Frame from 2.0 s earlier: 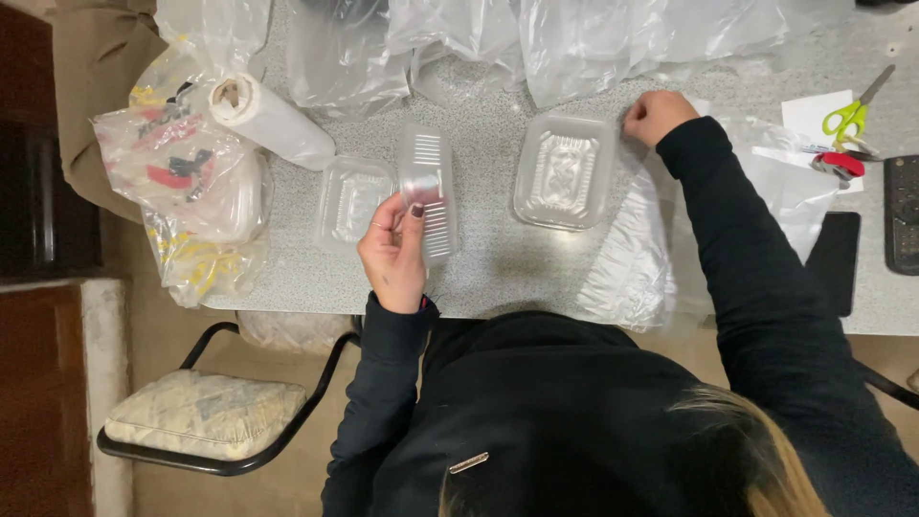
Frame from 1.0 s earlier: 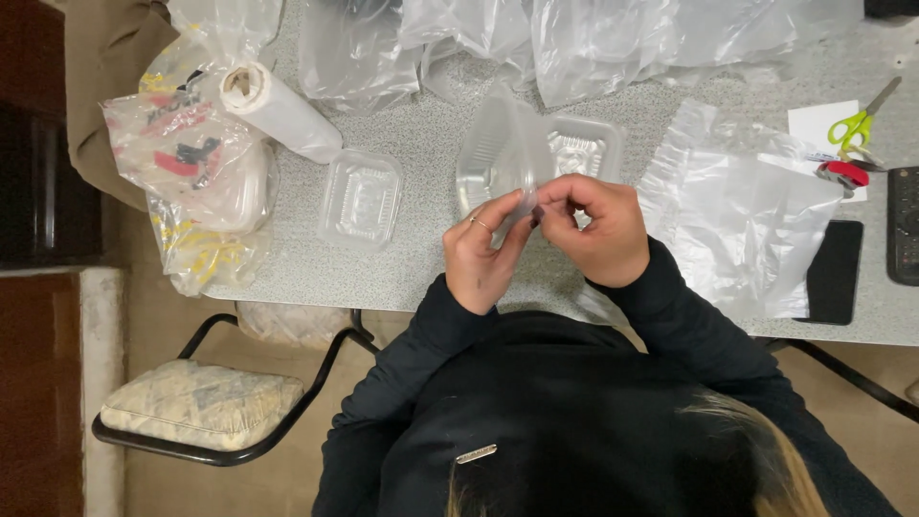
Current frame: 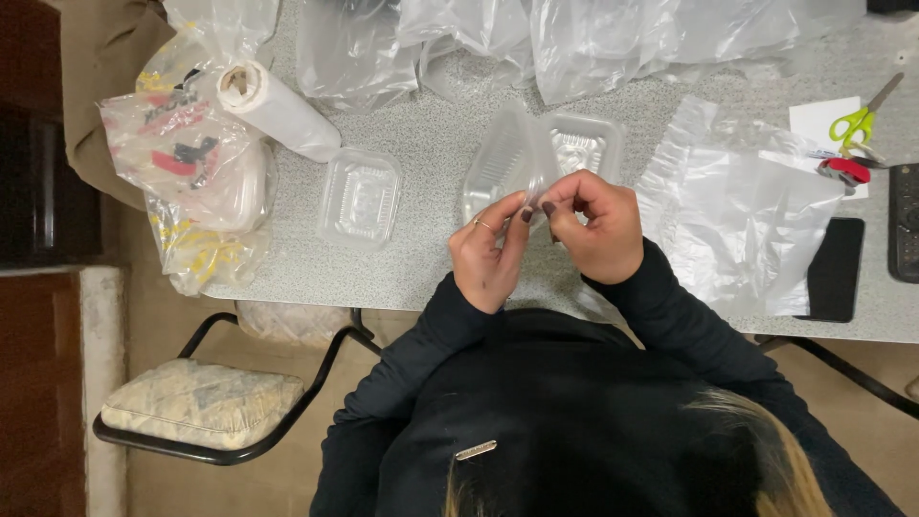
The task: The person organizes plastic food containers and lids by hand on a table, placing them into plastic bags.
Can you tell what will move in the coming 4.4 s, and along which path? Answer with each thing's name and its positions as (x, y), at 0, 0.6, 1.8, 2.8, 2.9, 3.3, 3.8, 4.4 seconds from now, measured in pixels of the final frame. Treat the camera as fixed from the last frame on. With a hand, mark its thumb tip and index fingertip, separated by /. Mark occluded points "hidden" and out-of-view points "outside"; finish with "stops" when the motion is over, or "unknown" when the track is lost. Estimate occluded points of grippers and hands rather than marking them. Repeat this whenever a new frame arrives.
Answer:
clear plastic container: (510, 165) (446, 170) (527, 141) (517, 149) (518, 148) (513, 159) (509, 166) (397, 173)
left hand: (524, 214)/(519, 192) (408, 178)/(412, 160) (519, 206)/(520, 175) (536, 220)/(529, 187) (538, 221)/(531, 188) (540, 223)/(533, 198) (524, 217)/(519, 205) (365, 188)/(363, 174)
right hand: (551, 205)/(549, 205) (629, 157)/(620, 157) (545, 202)/(542, 192) (556, 206)/(542, 202) (558, 207)/(544, 203) (551, 212)/(547, 212) (542, 213)/(542, 215) (656, 114)/(645, 119)

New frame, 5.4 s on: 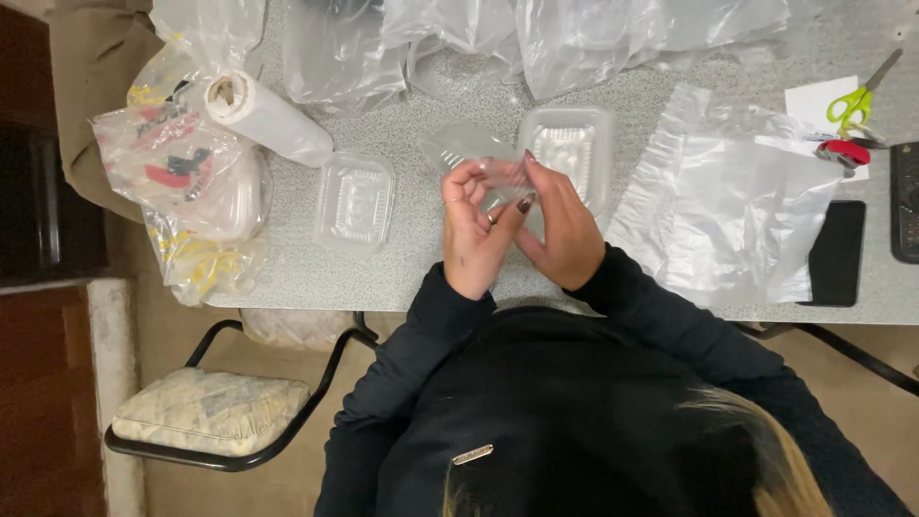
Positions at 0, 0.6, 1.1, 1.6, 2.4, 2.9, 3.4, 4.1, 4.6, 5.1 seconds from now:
clear plastic container: (481, 165) (570, 157) hidden hidden hidden hidden hidden hidden hidden hidden
clear plastic container: (355, 203) (355, 203) (355, 203) (355, 203) (353, 197) (441, 176) (504, 177) (486, 201) (509, 165) (506, 170)
stack of clear plastic containers: (566, 158) (566, 158) (576, 160) (569, 161) (539, 167) stops
left hand: (521, 207)/(487, 163) (512, 182)/(499, 150) (527, 182)/(513, 160) (529, 188)/(521, 170) (386, 227)/(378, 212) (411, 183)/(388, 139) (438, 189)/(401, 147) (512, 221)/(509, 188) (524, 225)/(522, 201) (527, 229)/(523, 205)
right hand: (513, 224)/(528, 157) (604, 162)/(622, 140) (601, 167)/(606, 175) (604, 166)/(606, 162) (582, 202)/(581, 197) (537, 231)/(553, 163) (547, 191)/(567, 145) (527, 221)/(521, 181) (544, 218)/(543, 206) (547, 213)/(544, 205)

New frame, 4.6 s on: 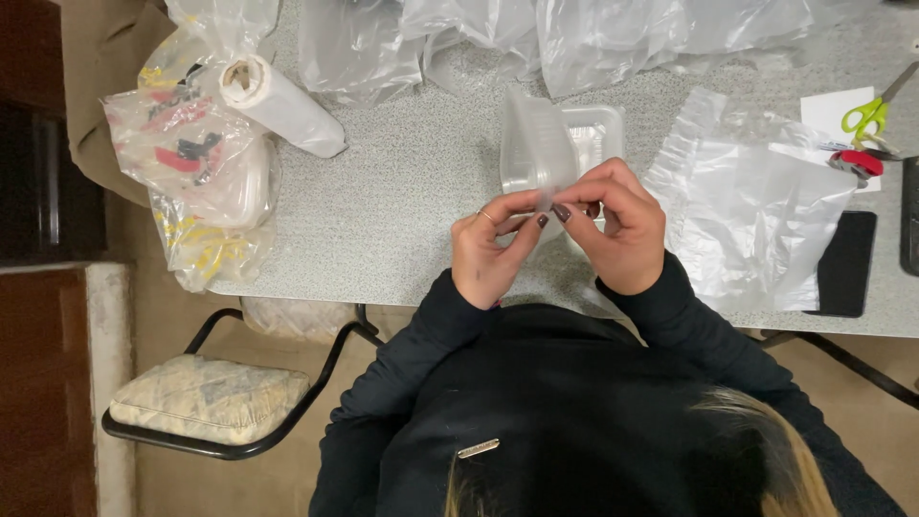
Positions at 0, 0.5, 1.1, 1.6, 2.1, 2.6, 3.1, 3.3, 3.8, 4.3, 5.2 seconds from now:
clear plastic container: (537, 151) (534, 156) (521, 173) (517, 167) (434, 176) (449, 197) (520, 144) (521, 146) (517, 149) (514, 162) (414, 204)
left hand: (540, 218)/(540, 193) (542, 222)/(540, 197) (553, 235)/(540, 202) (537, 221)/(529, 205) (403, 189)/(404, 179) (430, 203)/(431, 189) (523, 208)/(521, 186) (534, 214)/(529, 193) (538, 219)/(530, 198) (540, 218)/(530, 199) (391, 197)/(370, 169)
right hand: (560, 212)/(561, 199) (565, 206)/(562, 198) (565, 203)/(568, 202) (552, 212)/(555, 212) (652, 124)/(642, 130) (628, 110)/(625, 112) (552, 204)/(547, 191) (547, 212)/(543, 195) (553, 208)/(548, 197) (548, 208)/(545, 205) (659, 88)/(655, 91)

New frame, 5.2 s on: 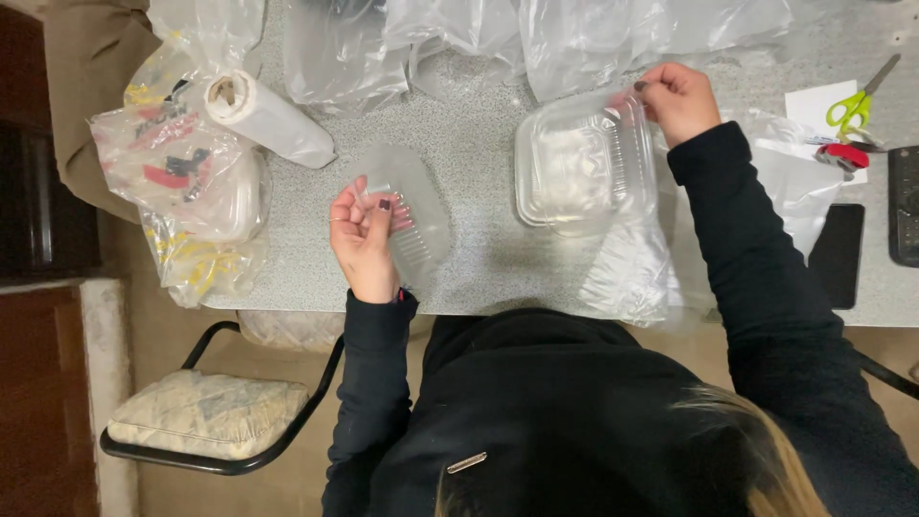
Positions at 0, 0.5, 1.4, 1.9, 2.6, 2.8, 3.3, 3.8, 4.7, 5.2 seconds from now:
clear plastic container: (405, 213) (424, 211) (558, 155) (566, 167) hidden hidden hidden hidden hidden hidden
stack of clear plastic containers: (563, 171) (563, 171) (563, 171) (566, 172) (555, 177) (483, 208) stops
clear plastic bag with red and black print: (174, 162) (174, 162) (174, 162) (174, 162) (174, 162) (174, 162) (157, 167) (175, 188) (380, 227) (431, 271)
thick stack of translucent plastic containers: (218, 194) (218, 194) (218, 194) (218, 194) (218, 194) (218, 194) (218, 194) (235, 199) (345, 228) (410, 265)
clear plastic container: (592, 161) (563, 164) hidden hidden hidden hidden hidden hidden hidden hidden
left hand: (381, 207)/(359, 180) (414, 208)/(388, 180) (539, 243)/(557, 185) (519, 189)/(502, 153) (522, 188)/(510, 165) (452, 199)/(440, 175) (230, 209)/(178, 192) (181, 197)/(169, 191) (340, 243)/(349, 237) (444, 239)/(460, 228)
right hand: (644, 86)/(640, 90) (618, 100)/(624, 99) (607, 150)/(610, 123) (604, 155)/(624, 137) (605, 162)/(608, 166) (609, 166)/(621, 155) (498, 241)/(496, 239) (439, 244)/(441, 242) (405, 195)/(391, 183) (410, 213)/(398, 198)

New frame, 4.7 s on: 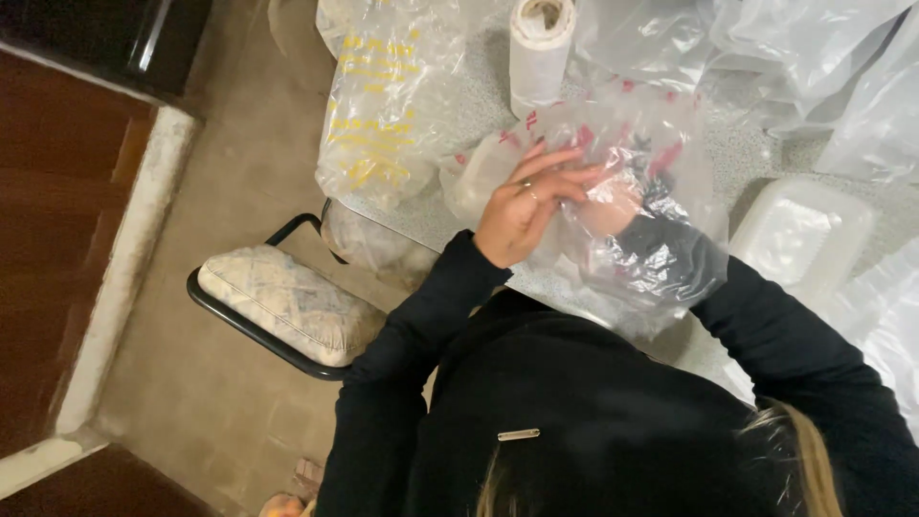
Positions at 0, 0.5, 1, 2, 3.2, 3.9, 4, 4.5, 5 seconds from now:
clear plastic bag with red and black print: (603, 201) (622, 268) (649, 245) (612, 185) (408, 61) (473, 73) stops
thick stack of translucent plastic containers: (524, 180) (564, 246) (577, 214) (611, 170) (748, 217) (766, 211) (790, 212) (770, 208) (801, 187)
left hand: (554, 197)/(576, 197) (638, 241)/(670, 239) (541, 202)/(546, 143) (440, 151)/(445, 160) (338, 113)/(334, 112) (686, 249)/(687, 136) (744, 286)/(761, 156) (715, 209)/(713, 155) (759, 190)/(727, 138)
right hand: (572, 173)/(562, 154) (574, 193)/(566, 172) (598, 218)/(585, 181) (673, 198)/(654, 163) (814, 266)/(810, 233) (782, 250)/(796, 227) (784, 252)/(801, 227) outside (802, 313)/(858, 264)

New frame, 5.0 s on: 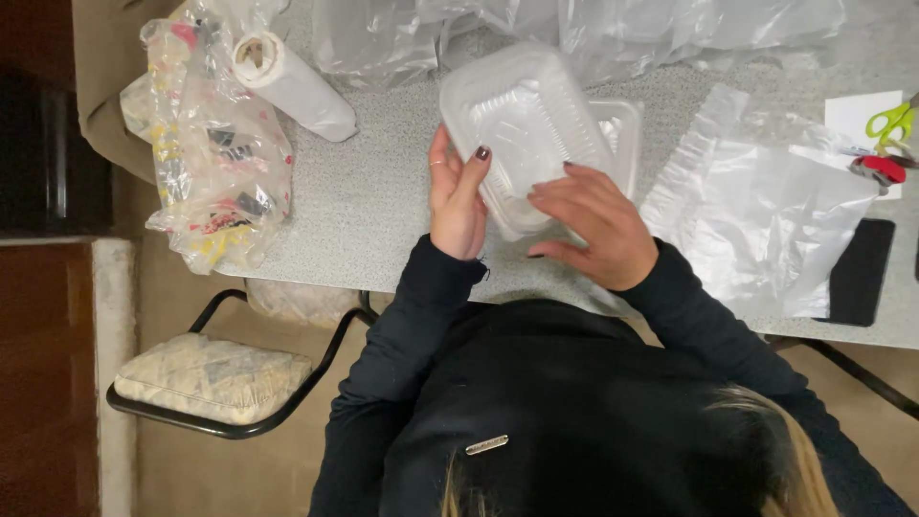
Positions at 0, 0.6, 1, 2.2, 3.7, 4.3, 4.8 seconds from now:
thick stack of translucent plastic containers: (526, 138) (504, 137) (501, 126) (501, 128) (505, 129) (472, 145) (440, 144)
clear plastic container: hidden hidden hidden hidden hidden (632, 111) (590, 152)
left hand: (482, 157)/(455, 118) (502, 188)/(479, 138) (531, 204)/(479, 128) (535, 207)/(473, 123) (537, 207)/(446, 121) (505, 225)/(436, 132) (419, 214)/(409, 145)
right hand: (534, 254)/(535, 200) (552, 218)/(552, 198) (540, 244)/(542, 207) (561, 230)/(549, 208) (581, 199)/(587, 160) (631, 153)/(629, 136) (645, 171)/(624, 167)

